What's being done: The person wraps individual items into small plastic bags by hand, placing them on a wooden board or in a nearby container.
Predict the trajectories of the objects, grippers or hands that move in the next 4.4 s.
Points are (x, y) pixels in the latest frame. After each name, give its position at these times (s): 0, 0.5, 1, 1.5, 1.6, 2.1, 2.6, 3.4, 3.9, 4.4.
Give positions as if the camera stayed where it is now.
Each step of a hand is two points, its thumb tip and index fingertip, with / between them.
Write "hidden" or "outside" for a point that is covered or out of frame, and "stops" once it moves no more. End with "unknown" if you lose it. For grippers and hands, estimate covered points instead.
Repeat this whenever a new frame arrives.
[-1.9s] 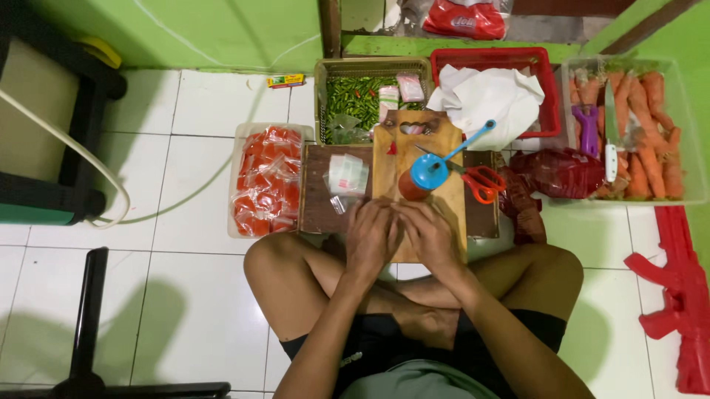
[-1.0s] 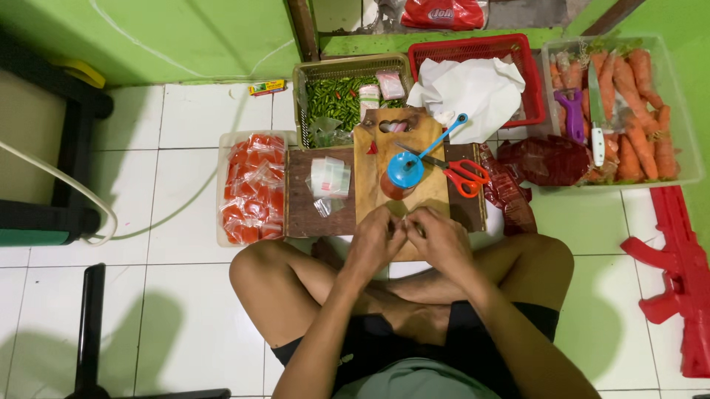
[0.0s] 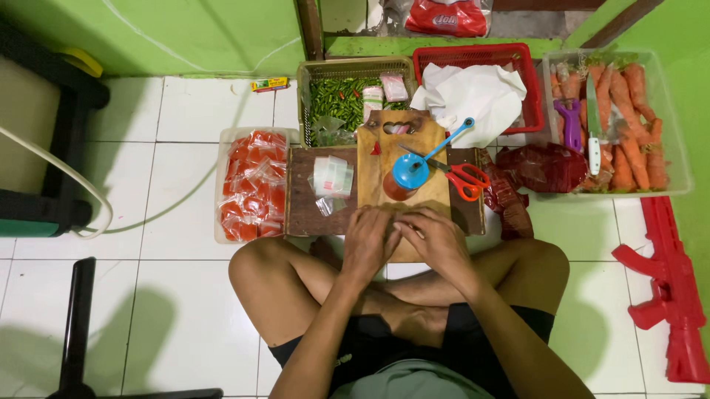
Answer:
sauce squeeze bottle with blue cap: (405, 177) (398, 189) (412, 194) (406, 205) (407, 205) (412, 206) (407, 178) stops
small clear plastic bag: (395, 222) (368, 208) (368, 214) (374, 224) (374, 224) (374, 228) (380, 220) (402, 221) (328, 203) (256, 186)
left hand: (400, 226)/(396, 215) (380, 214)/(365, 198) (379, 221)/(369, 203) (382, 221)/(387, 215) (379, 219)/(385, 214) (376, 217)/(379, 214) (386, 223)/(377, 205) (393, 214)/(401, 214) (368, 214)/(370, 213) (271, 188)/(245, 181)
right hand: (396, 224)/(398, 220) (399, 209)/(405, 172) (432, 195)/(413, 182) (424, 193)/(408, 191) (423, 192)/(410, 192) (431, 204)/(412, 191) (398, 208)/(425, 171) (408, 218)/(410, 215) (375, 215)/(380, 211) (327, 209)/(335, 205)

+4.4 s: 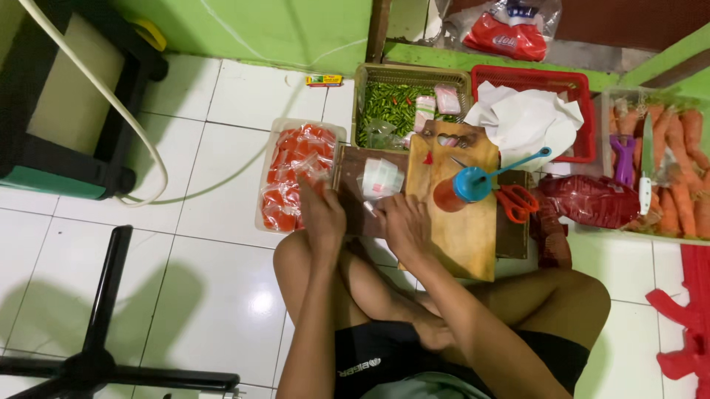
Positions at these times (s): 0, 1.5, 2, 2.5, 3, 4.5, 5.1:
sauce squeeze bottle with blue cap: (461, 190) (461, 190) (461, 190) (461, 190) (460, 186) (448, 224) (455, 198)
small clear plastic bag: (372, 208) (460, 243) (456, 245) (446, 243) (417, 222) (410, 238) (421, 229)
left hand: (326, 184)/(301, 173) (456, 249)/(455, 244) (461, 258)/(468, 233) (456, 253)/(454, 232) (428, 229)/(418, 210) (416, 230)/(421, 225) (424, 233)/(415, 214)
right hand: (374, 212)/(382, 209) (466, 245)/(461, 244) (459, 246)/(463, 241) (452, 247)/(452, 241) (430, 204)/(455, 183) (472, 217)/(454, 208) (441, 223)/(470, 203)

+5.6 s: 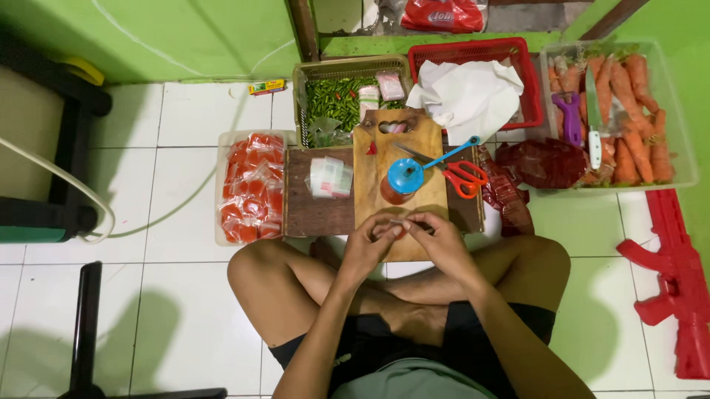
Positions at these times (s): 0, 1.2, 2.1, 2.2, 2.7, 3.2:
small clear plastic bag: (397, 225) (288, 204) hidden hidden hidden hidden
small clear plastic bag: hidden hidden (387, 215) (389, 214) (344, 203) hidden
left hand: (401, 227)/(398, 211) (273, 206)/(277, 200) (387, 216)/(389, 212) (384, 215)/(386, 211) (336, 209)/(333, 202) (374, 217)/(364, 186)
right hand: (404, 223)/(406, 217) (327, 199)/(333, 195) (392, 218)/(390, 204) (394, 217)/(392, 206) (357, 196)/(359, 183) (380, 216)/(372, 210)

